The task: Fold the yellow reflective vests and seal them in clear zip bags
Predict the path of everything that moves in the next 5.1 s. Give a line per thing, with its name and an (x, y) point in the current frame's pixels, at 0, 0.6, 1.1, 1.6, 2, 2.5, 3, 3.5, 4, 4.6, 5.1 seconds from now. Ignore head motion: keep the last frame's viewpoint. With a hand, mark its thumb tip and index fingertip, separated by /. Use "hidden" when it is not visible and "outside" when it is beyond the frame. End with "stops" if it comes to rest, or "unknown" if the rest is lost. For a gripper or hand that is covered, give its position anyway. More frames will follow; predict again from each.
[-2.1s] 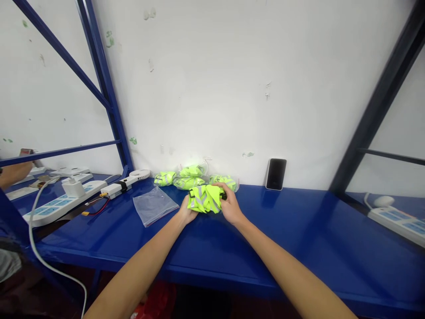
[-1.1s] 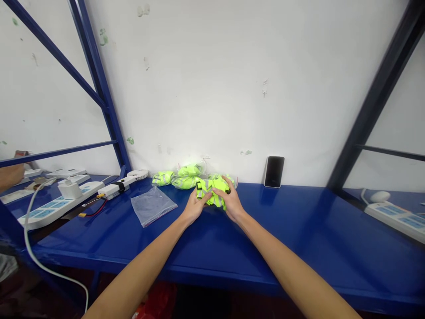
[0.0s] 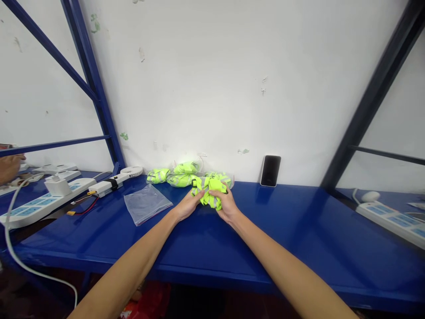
yellow reflective vest: (210, 191) (201, 197) (213, 190) (213, 196) (211, 197) (209, 199) (204, 194) (204, 197) stops
clear zip bag: (147, 204) (147, 202) (176, 199) (176, 200) (178, 201) (178, 200) (182, 196) (183, 197) (185, 197) stops
left hand: (205, 191)/(208, 182) (155, 211)/(148, 219) (196, 193)/(196, 199) (203, 203)/(203, 201) (208, 214)/(206, 182) (207, 212)/(206, 184) (200, 201)/(200, 183) (200, 202)/(199, 188) (204, 205)/(204, 190) (208, 207)/(204, 189) (209, 215)/(205, 190)
right hand: (210, 192)/(217, 184) (201, 200)/(206, 191) (214, 190)/(218, 183) (211, 192)/(215, 187) (210, 194)/(213, 187) (208, 194)/(213, 189) (201, 201)/(204, 184) (202, 205)/(202, 192) (204, 203)/(204, 194) (203, 195)/(206, 190) (206, 196)/(207, 189)

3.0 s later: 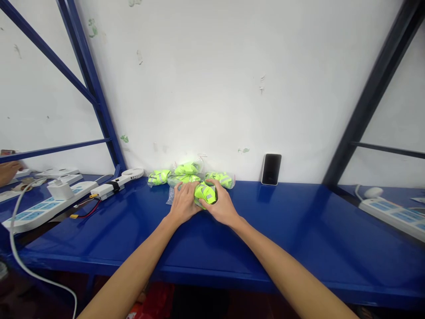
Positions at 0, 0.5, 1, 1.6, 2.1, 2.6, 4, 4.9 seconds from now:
yellow reflective vest: (205, 194) (205, 197) (208, 196) (207, 197) (207, 199) (205, 202) (188, 201) (179, 202)
clear zip bag: (184, 197) (184, 197) (187, 198) (188, 198) (187, 200) (189, 200) (191, 203) (182, 201)
left hand: (202, 201)/(201, 183) (202, 202)/(200, 188) (205, 205)/(205, 190) (210, 207)/(205, 189) (211, 215)/(207, 190) (209, 209)/(209, 191) (211, 209)/(210, 193) (194, 190)/(198, 185)
right hand: (202, 201)/(205, 184) (204, 205)/(204, 193) (205, 203)/(206, 194) (205, 195)/(207, 190) (207, 196)/(209, 189) (204, 197)/(203, 180) (200, 210)/(213, 206) (200, 202)/(196, 201)

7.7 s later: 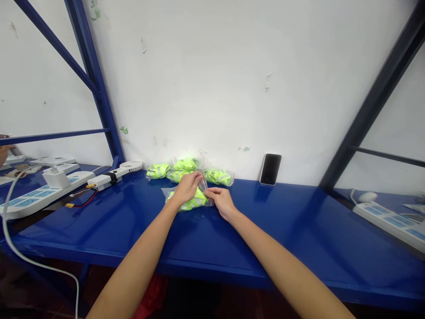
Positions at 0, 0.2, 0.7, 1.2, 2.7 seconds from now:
left hand: (202, 176)/(204, 181) (202, 176)/(204, 181) (204, 177)/(205, 182) (205, 179)/(206, 184) (210, 182)/(206, 189)

